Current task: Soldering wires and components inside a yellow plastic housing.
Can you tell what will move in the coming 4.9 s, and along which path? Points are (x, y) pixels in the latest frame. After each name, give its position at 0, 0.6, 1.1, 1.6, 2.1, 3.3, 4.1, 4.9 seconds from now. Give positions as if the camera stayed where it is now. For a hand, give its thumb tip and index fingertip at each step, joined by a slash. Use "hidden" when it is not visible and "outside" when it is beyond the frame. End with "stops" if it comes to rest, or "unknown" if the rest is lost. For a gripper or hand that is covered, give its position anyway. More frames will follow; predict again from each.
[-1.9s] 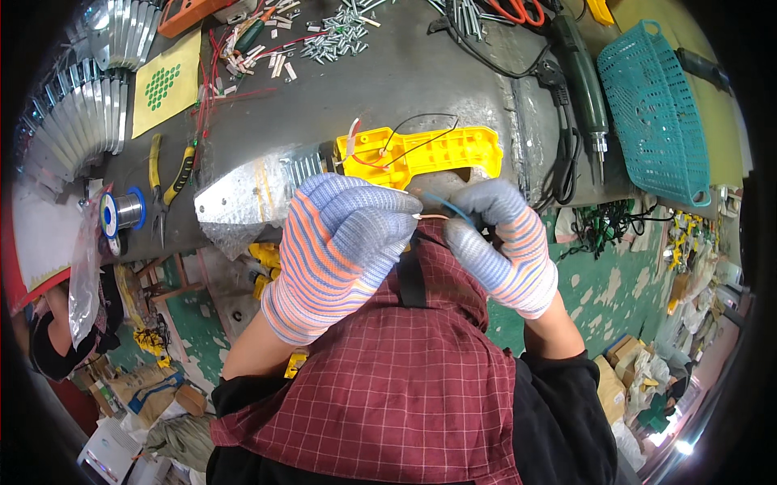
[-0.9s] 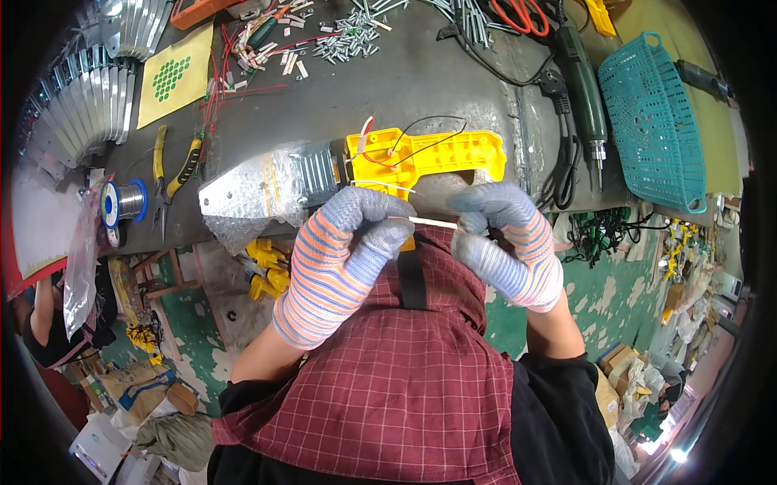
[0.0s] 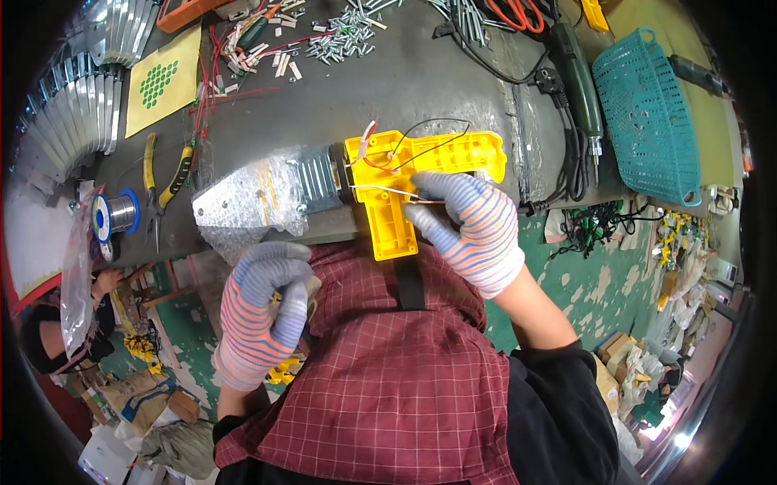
black power cord: (571, 173) (558, 173) (564, 172) (549, 175) (543, 176) (564, 178) (543, 182) (540, 181)
left hand: (312, 284)/(314, 271) (374, 199)/(373, 186) (375, 198)/(373, 187) (370, 198)/(370, 181) (363, 205)/(373, 185) (375, 213)/(376, 198) (371, 203)/(370, 189) (384, 204)/(382, 184)
right hand: (421, 209)/(424, 187) (420, 180)/(424, 152) (450, 155)/(449, 134) (411, 223)/(406, 199) (386, 220)/(393, 206) (600, 194)/(606, 154) (391, 234)/(391, 219) (404, 199)/(409, 185)

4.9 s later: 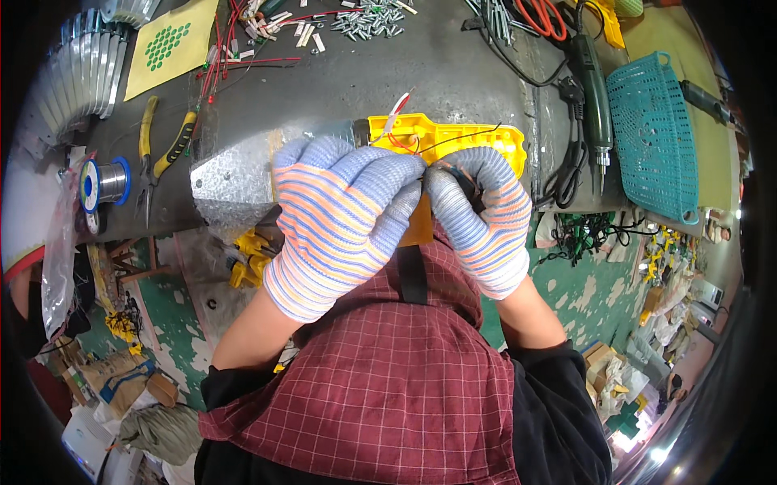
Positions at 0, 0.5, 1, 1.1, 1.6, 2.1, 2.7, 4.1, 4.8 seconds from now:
yellow plastic housing with bubble-wrapped plate: (403, 138) (417, 129) stops
left hand: (406, 189)/(408, 167) (406, 172)/(410, 158) (409, 178)/(409, 162) (408, 177)/(407, 163) (407, 172)/(406, 159) (412, 176)/(410, 159) (407, 176)/(412, 159) (419, 179)/(411, 165) (410, 175)/(409, 163)
right hand: (429, 186)/(434, 172) (466, 177)/(466, 158) (451, 184)/(452, 156) (459, 183)/(457, 155) (454, 176)/(454, 162) (438, 179)/(438, 159) (438, 183)/(441, 165) (463, 169)/(456, 154) (441, 176)/(438, 146)

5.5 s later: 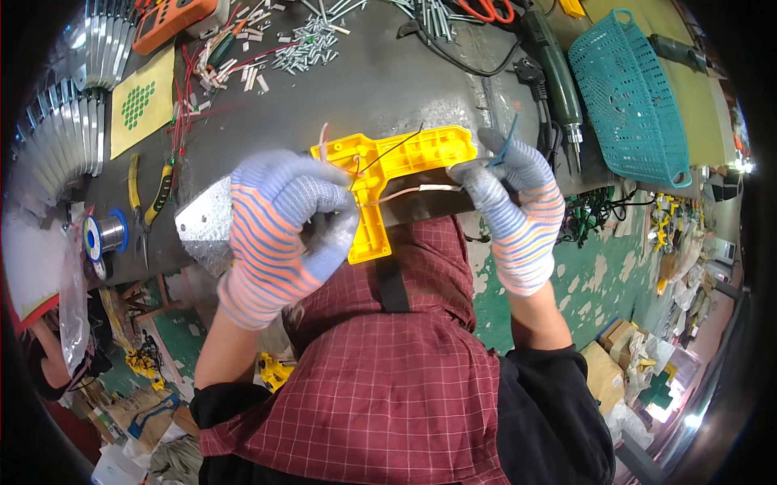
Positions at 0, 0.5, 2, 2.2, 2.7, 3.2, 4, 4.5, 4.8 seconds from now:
black power cord: (546, 133) (552, 161) (534, 93) (543, 132) (534, 94) (531, 90) (537, 102) (525, 80) (503, 76)
left hand: (342, 217)/(343, 200) (399, 149)/(401, 141) (400, 146)/(404, 143) (400, 150)/(391, 130) (408, 141)/(398, 132) (399, 139)/(397, 128) (404, 143)/(402, 132) (403, 137)/(397, 128) (409, 158)/(406, 137)
right hand: (470, 176)/(475, 149) (438, 167)/(443, 158) (442, 143)/(430, 118) (423, 155)/(424, 131) (435, 138)/(431, 112) (450, 136)/(435, 100) (437, 136)/(426, 115) (442, 130)/(431, 109) (442, 115)/(454, 147)

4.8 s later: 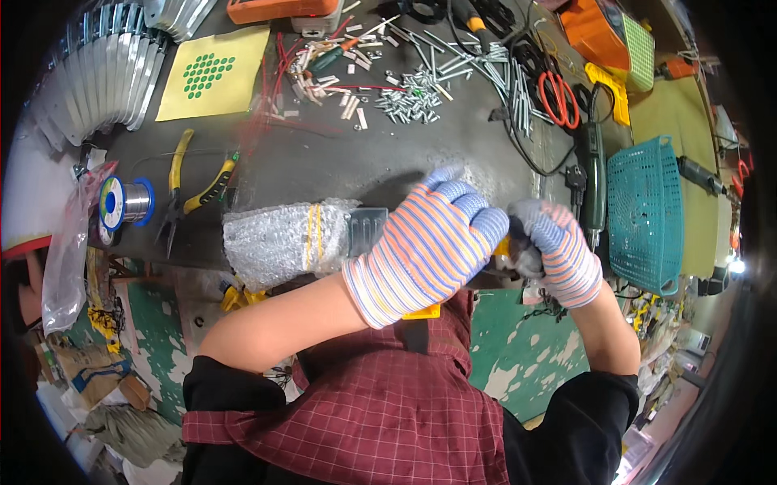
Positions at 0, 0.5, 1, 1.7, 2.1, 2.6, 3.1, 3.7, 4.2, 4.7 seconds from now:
black power cord: (575, 200) (538, 257) (538, 270) (600, 204) (599, 203) (596, 203) (599, 209) (595, 241) (598, 249) (598, 255)
small white sleeve: hidden hidden hidden (514, 213) (509, 213) (505, 216) (494, 224) hidden hidden hidden
left hand: (481, 239)/(488, 223) (494, 243)/(491, 226) (495, 244)/(492, 227) (484, 224)/(480, 212) (484, 226)/(479, 214) (484, 230)/(478, 214) (486, 244)/(472, 209) (472, 230)/(468, 220) (465, 223)/(465, 211) (445, 220)/(441, 210)
right hand: (516, 211)/(515, 238) (395, 65)/(404, 55) (378, 63)/(380, 48) (524, 225)/(519, 208) (517, 222)/(520, 204) (507, 223)/(505, 209) (508, 236)/(503, 225) (529, 272)/(535, 261) (514, 267)/(524, 253) (510, 253)/(514, 241)

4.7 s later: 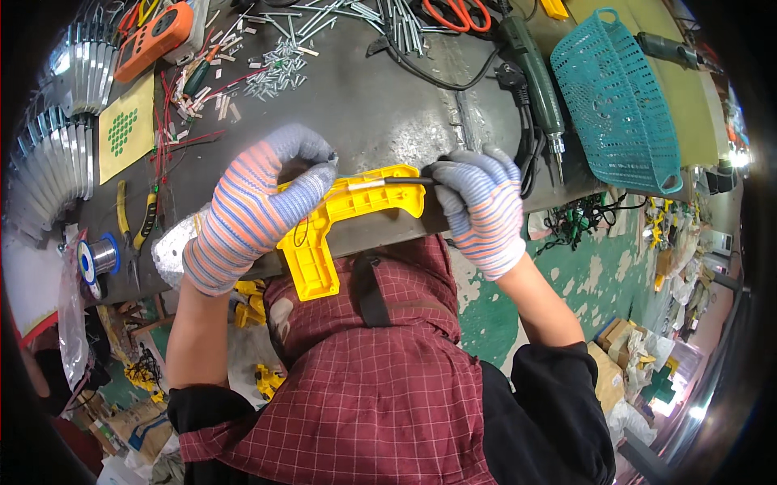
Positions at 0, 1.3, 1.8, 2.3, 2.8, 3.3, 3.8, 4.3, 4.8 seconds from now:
black power cord: (531, 155) (493, 179) stops
soldering iron: outside outside outside outside outside outside (250, 219) (199, 228) (194, 228)
blue spool of solder wire: (100, 257) (100, 257) (75, 278) (88, 266) (100, 257) stops
left hand: (328, 176)/(326, 167) (245, 199)/(223, 170) (247, 177)/(227, 156) (136, 251)/(106, 223) (194, 399)/(190, 376) (228, 255)/(210, 255) (270, 237)/(251, 241) (275, 226)/(255, 226) (283, 221)/(261, 216)
right hand: (442, 188)/(439, 173) (309, 198)/(285, 136) (303, 169)/(286, 118) (339, 184)/(353, 130) outside outside (524, 227)/(600, 73) (457, 185)/(527, 65) (451, 188)/(539, 53)

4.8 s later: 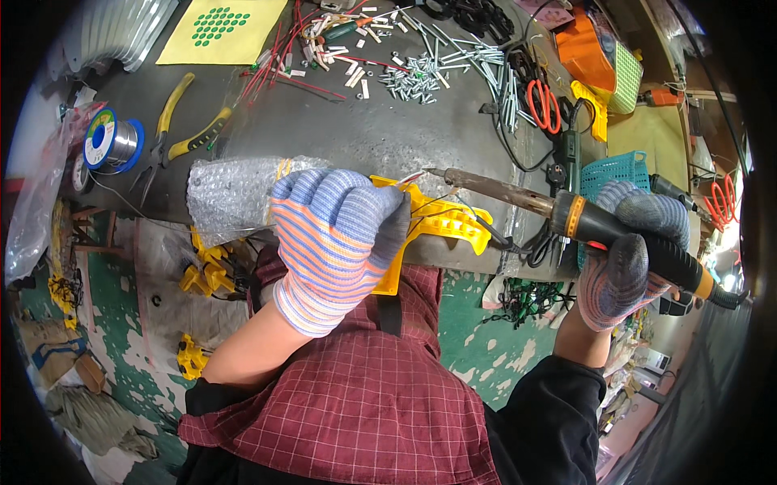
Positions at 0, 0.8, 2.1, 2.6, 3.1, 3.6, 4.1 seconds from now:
soldering iron: (573, 216) (598, 216) (604, 224) (601, 220) (611, 224) (573, 260) (564, 259)
left hand: (390, 212)/(391, 200) (389, 206)/(389, 200) (431, 201)/(425, 194) (431, 201)/(426, 189) (411, 205)/(405, 203) (391, 255)/(397, 245) (390, 249)/(397, 239)
right hand: (610, 247)/(638, 206) (647, 248)/(651, 210) (647, 241)/(654, 217) (646, 240)/(651, 214) (658, 250)/(657, 222) (619, 282)/(626, 248) (604, 282)/(625, 241)

